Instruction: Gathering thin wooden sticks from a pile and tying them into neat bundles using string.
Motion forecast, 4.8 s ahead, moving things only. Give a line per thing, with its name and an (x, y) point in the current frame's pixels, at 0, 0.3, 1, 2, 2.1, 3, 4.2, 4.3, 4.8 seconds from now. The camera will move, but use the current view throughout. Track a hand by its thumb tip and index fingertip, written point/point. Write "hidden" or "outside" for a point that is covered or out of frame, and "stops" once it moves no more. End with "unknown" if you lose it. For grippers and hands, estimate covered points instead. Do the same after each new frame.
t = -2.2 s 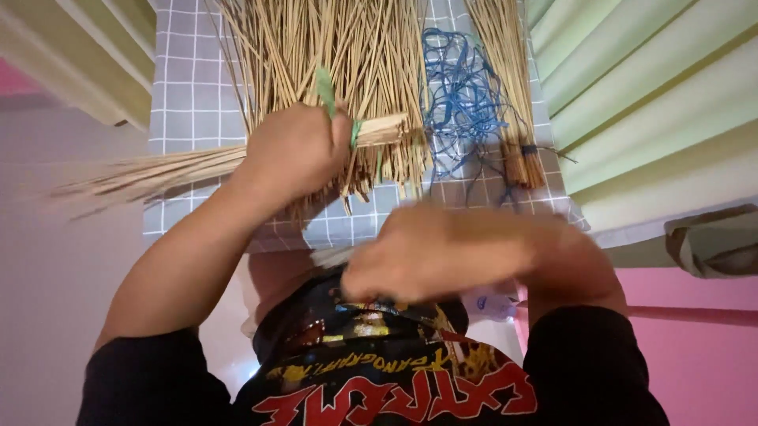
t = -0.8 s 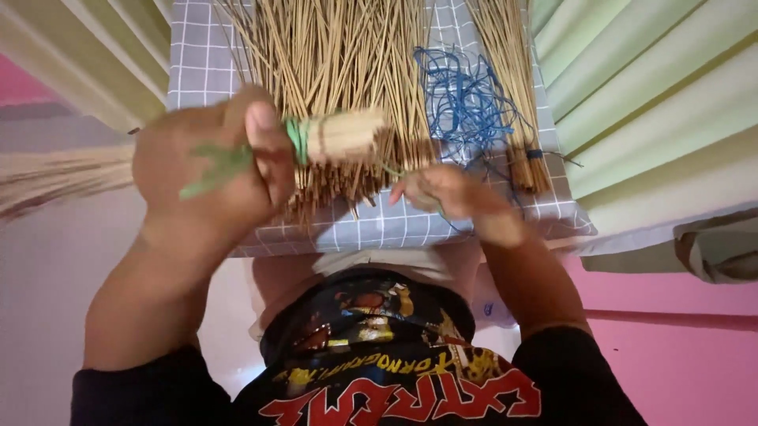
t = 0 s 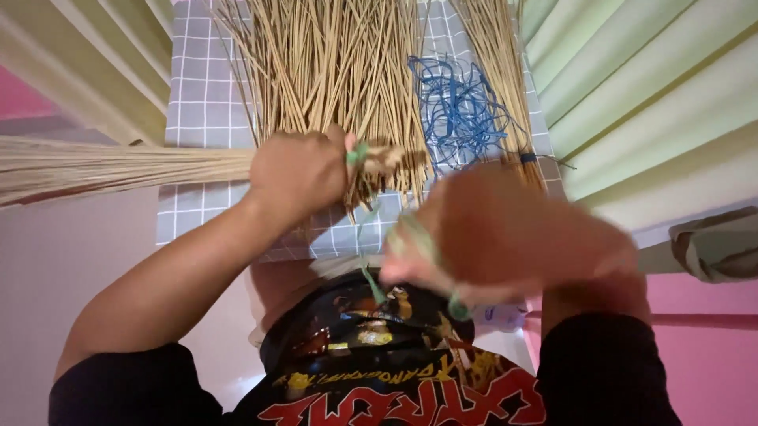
bundle of thin wooden sticks: (219, 164) (219, 182) (177, 144) (85, 108) (107, 104) (199, 196) (205, 182) (215, 203) (193, 207)
green string: (358, 154) (383, 208) (312, 118) (242, 40) (263, 48) (364, 221) (342, 177) (347, 203) (327, 167)
left hand: (354, 144)/(322, 154) (376, 192)/(345, 193) (308, 99)/(282, 116) (209, 20)/(214, 36) (225, 29)/(231, 45) (360, 206)/(327, 206) (335, 172)/(319, 168) (349, 207)/(339, 191) (307, 156)/(295, 169)

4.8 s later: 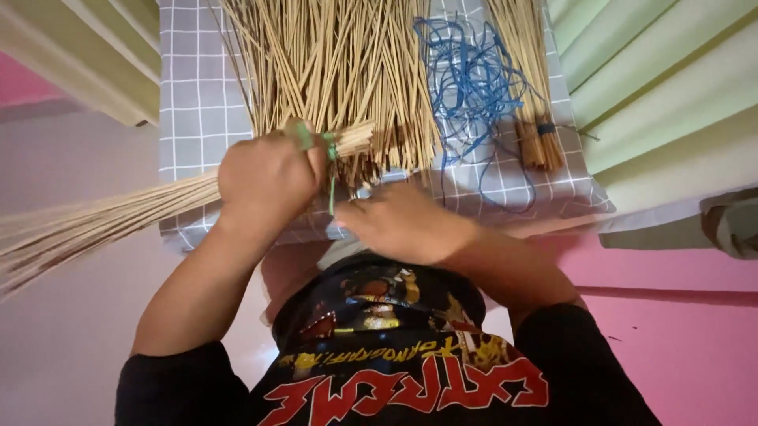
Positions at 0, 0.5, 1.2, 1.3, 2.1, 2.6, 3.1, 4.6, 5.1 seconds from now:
bundle of thin wooden sticks: (195, 192) (180, 215) (197, 237) (203, 231) (231, 193) (363, 71) (385, 90) (373, 118) (382, 115)
green string: (330, 147) (301, 180) (318, 182) (330, 179) (374, 228) (442, 164) (421, 185) (380, 199) (381, 193)
left hand: (308, 136)/(298, 150) (286, 160)/(285, 180) (306, 168)/(291, 196) (315, 164)/(297, 195) (352, 209)/(344, 198) (452, 172)/(428, 159) (407, 195)/(413, 185) (372, 200)/(384, 178) (357, 190)/(383, 173)
right hand: (350, 208)/(338, 209) (335, 209)/(320, 201) (346, 226)/(331, 223) (342, 227)/(337, 222) (386, 214)/(381, 221) (442, 199)/(427, 202) (427, 190)/(416, 184) (385, 197)/(379, 194) (390, 189)/(378, 184)

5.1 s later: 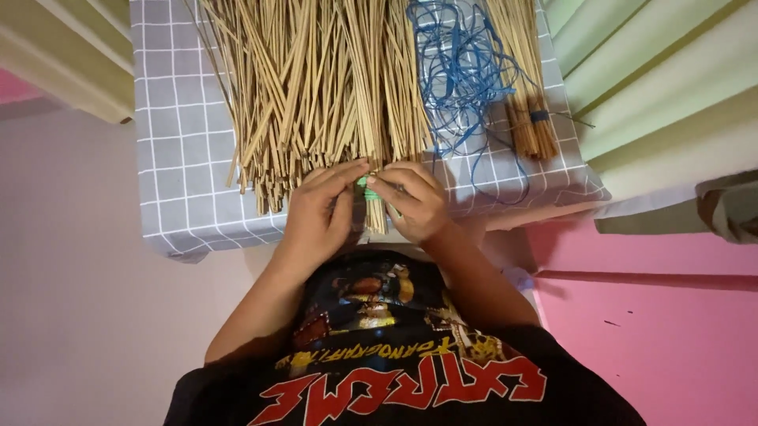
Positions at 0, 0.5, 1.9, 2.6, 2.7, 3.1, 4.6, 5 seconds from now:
bundle of thin wooden sticks: (367, 106) (368, 109) (369, 115) (373, 107) (375, 106) (378, 103) (485, 45) (533, 21)
green string: (370, 188) (373, 195) (376, 198) (378, 178) (380, 176) (385, 178) (500, 128) (562, 131)
left hand: (345, 186)/(371, 168) (359, 192)/(373, 175) (370, 200)/(371, 190) (334, 173)/(345, 175) (335, 173)/(346, 176) (347, 178)/(355, 176) (341, 207)/(345, 201) (337, 206)/(341, 201)
right hand: (379, 183)/(367, 179) (374, 184)/(364, 184) (388, 183)/(381, 180) (427, 171)/(420, 167) (434, 167)/(427, 165) (438, 166)/(429, 156) (512, 154)/(531, 98) (552, 111)/(554, 88)

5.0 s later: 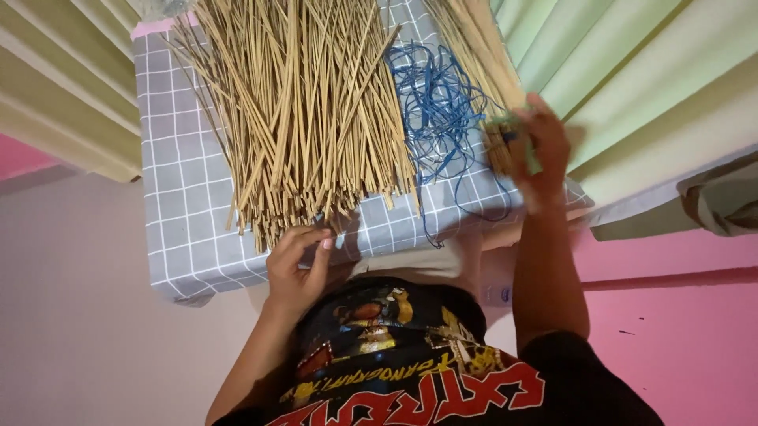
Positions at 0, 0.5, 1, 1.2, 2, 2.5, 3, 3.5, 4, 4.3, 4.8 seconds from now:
bundle of thin wooden sticks: (491, 53) (499, 70) (484, 68) (477, 65) stops
green string: (529, 148) (531, 159) (490, 131) (502, 139) stops
left hand: (327, 238)/(330, 233) (329, 239)/(332, 233) (309, 237)/(310, 235) (241, 216)/(241, 214) (239, 144)/(227, 152) (225, 142)/(230, 147) (220, 147)/(229, 148) (218, 141)/(231, 156) (219, 131)/(229, 146) (228, 140)/(229, 149) (225, 131)/(227, 144)
right hand: (520, 130)/(516, 110) (520, 142)/(515, 118) (497, 162)/(505, 133) (490, 183)/(496, 160) (393, 219)/(392, 191) (375, 185)/(371, 174) (391, 184)/(373, 161) (392, 182)/(377, 160) stops

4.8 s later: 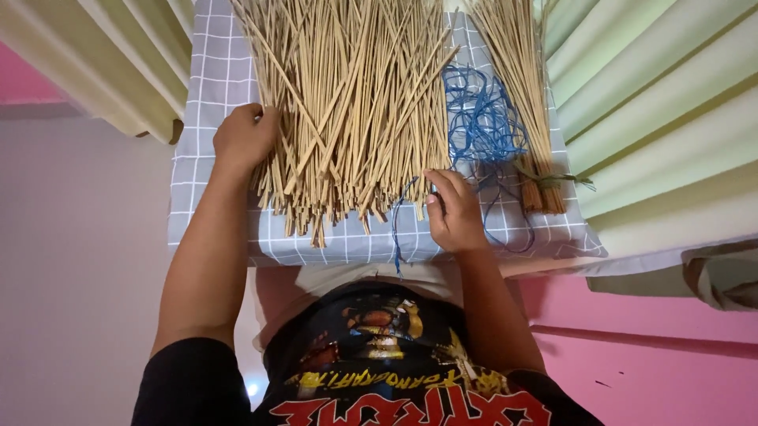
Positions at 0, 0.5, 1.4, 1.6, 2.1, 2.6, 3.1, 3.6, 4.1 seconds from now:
handful of loose wooden sticks: (267, 116) (261, 116) (246, 110) (243, 109) (251, 111) (241, 106) (235, 103) (221, 99) (214, 91)
left hand: (273, 112)/(267, 124) (270, 125)/(263, 131) (252, 108)/(255, 112) (252, 106)/(253, 110) (265, 108)/(267, 111) (250, 101)/(251, 103) (244, 95)/(241, 92) (219, 91)/(220, 88) (216, 84)/(222, 71)

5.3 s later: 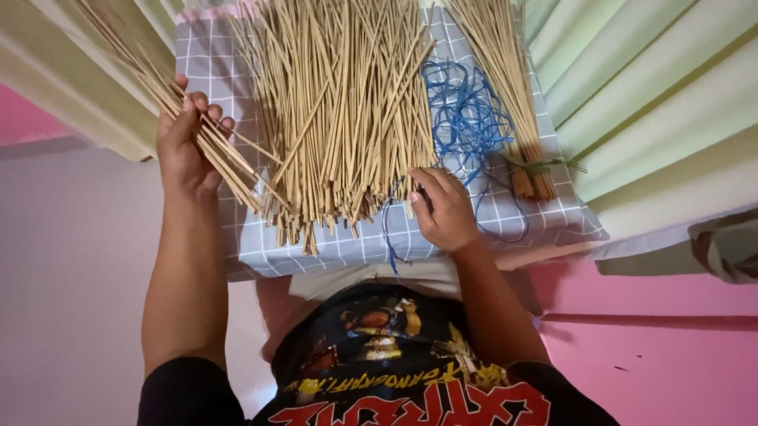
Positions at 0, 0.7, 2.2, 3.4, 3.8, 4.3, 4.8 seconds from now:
handful of loose wooden sticks: (180, 112) (121, 106) (181, 108) (235, 100) (238, 96) (239, 99) (213, 101)
left hand: (185, 99)/(180, 77) (71, 69)/(84, 58) (198, 103)/(204, 116) (263, 120)/(240, 127) (269, 122)/(236, 121) (272, 126)/(235, 123) (230, 114)/(220, 122)

